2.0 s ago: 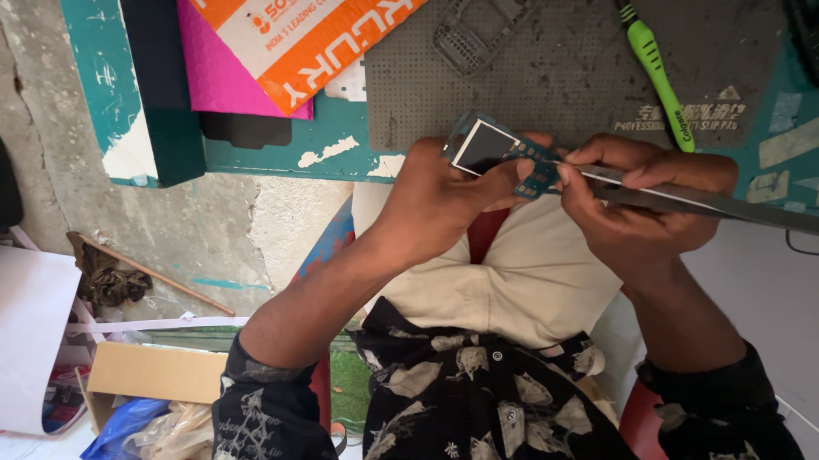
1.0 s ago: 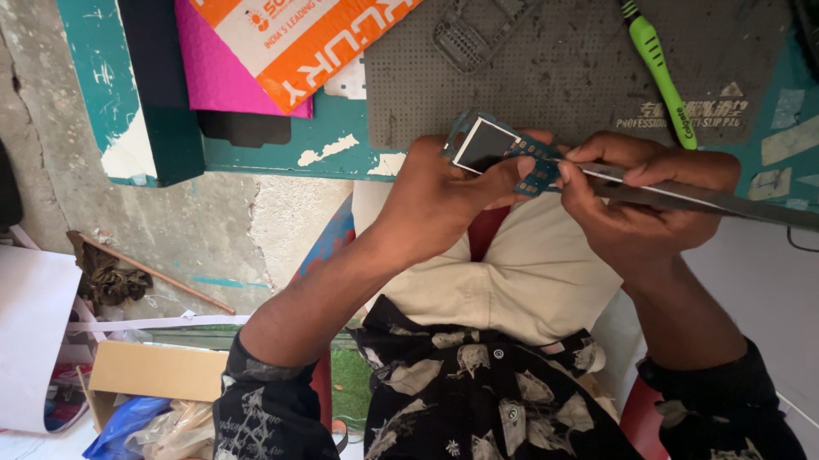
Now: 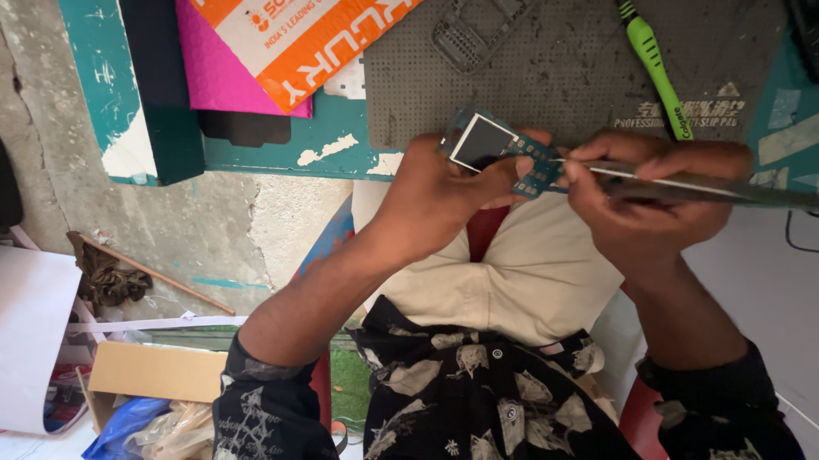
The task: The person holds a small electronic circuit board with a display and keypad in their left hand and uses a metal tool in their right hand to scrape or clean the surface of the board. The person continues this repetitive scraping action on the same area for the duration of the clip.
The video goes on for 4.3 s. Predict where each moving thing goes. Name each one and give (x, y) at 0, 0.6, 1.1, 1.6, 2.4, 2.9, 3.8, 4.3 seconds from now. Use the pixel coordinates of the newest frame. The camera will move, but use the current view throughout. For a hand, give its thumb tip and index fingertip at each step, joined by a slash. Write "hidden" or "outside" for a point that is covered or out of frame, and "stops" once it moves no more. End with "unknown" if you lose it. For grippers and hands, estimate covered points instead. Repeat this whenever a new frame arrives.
phone circuit board with display: (504, 152) (514, 133) (507, 114) (514, 106) (518, 113) (524, 112) stops
long metal tweezers: (697, 188) (716, 172) (703, 175) (703, 177) (682, 188) (683, 195) stops
left hand: (525, 163)/(539, 144) (534, 150)/(530, 142) (519, 129)/(506, 98) (526, 134)/(511, 103) (528, 136)/(505, 115) (532, 135)/(510, 111) stops
right hand: (571, 155)/(651, 152) (601, 148)/(689, 146) (591, 152)/(671, 145) (590, 159)/(664, 151) (557, 162)/(622, 156) (564, 162)/(635, 161) (566, 158)/(636, 162) (562, 160)/(630, 162)

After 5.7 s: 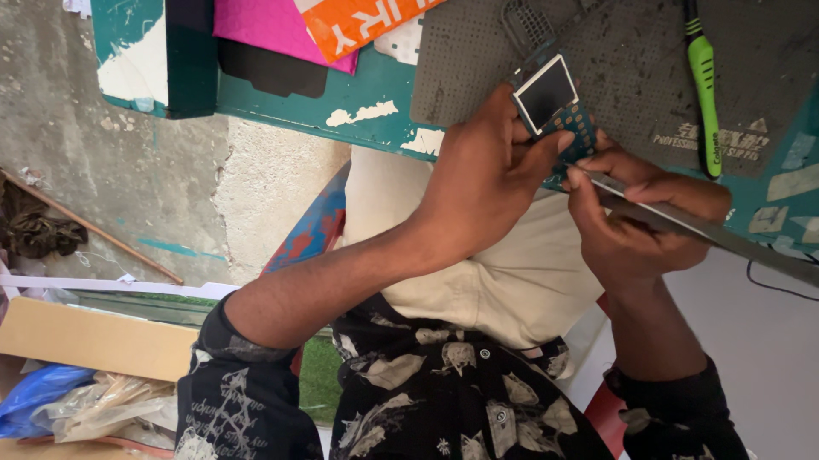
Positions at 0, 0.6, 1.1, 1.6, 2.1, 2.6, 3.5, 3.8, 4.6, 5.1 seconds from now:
left hand: (565, 136)/(547, 112) (561, 141)/(540, 117) (562, 138)/(537, 119) (561, 141)/(533, 126) (557, 144)/(535, 120) (556, 142)/(534, 111) (555, 141)/(537, 114) (560, 140)/(541, 115) stops

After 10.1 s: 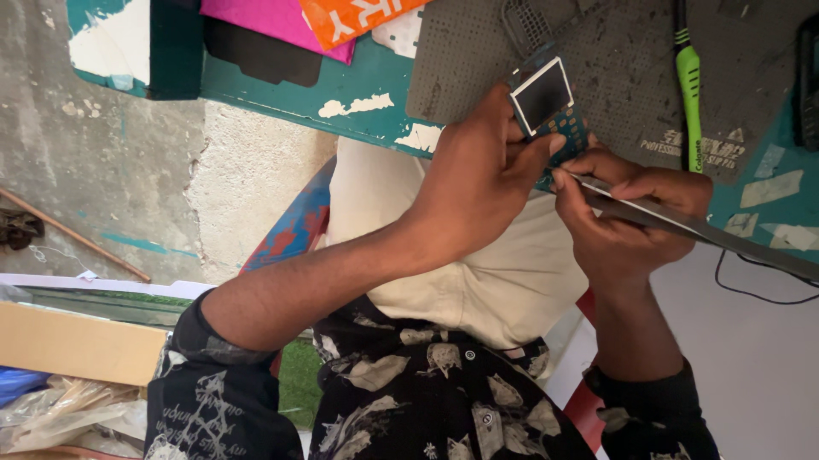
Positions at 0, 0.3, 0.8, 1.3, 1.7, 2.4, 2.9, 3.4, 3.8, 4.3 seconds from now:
phone circuit board with display: (553, 118) (548, 119) (545, 120) stops
long metal tweezers: (683, 224) (680, 222) (696, 206) (715, 192) (701, 186) (686, 222) (681, 228) (682, 230) (687, 227) (693, 225)
left hand: (555, 137)/(541, 109) (551, 140)/(529, 112) (553, 136)/(540, 106) (547, 141)/(524, 118) (544, 143)/(522, 117) (543, 144)/(521, 121) (540, 147)/(514, 127) (541, 150)/(518, 130) (541, 149)/(518, 129) (544, 146)/(524, 124)
right hand: (562, 168)/(632, 176) (559, 168)/(630, 175) (567, 172)/(639, 171) (609, 175)/(681, 159) (607, 171)/(666, 170) (587, 172)/(663, 198) (587, 174)/(662, 198) (586, 175)/(658, 198) (587, 174)/(664, 192) (591, 169)/(665, 195)

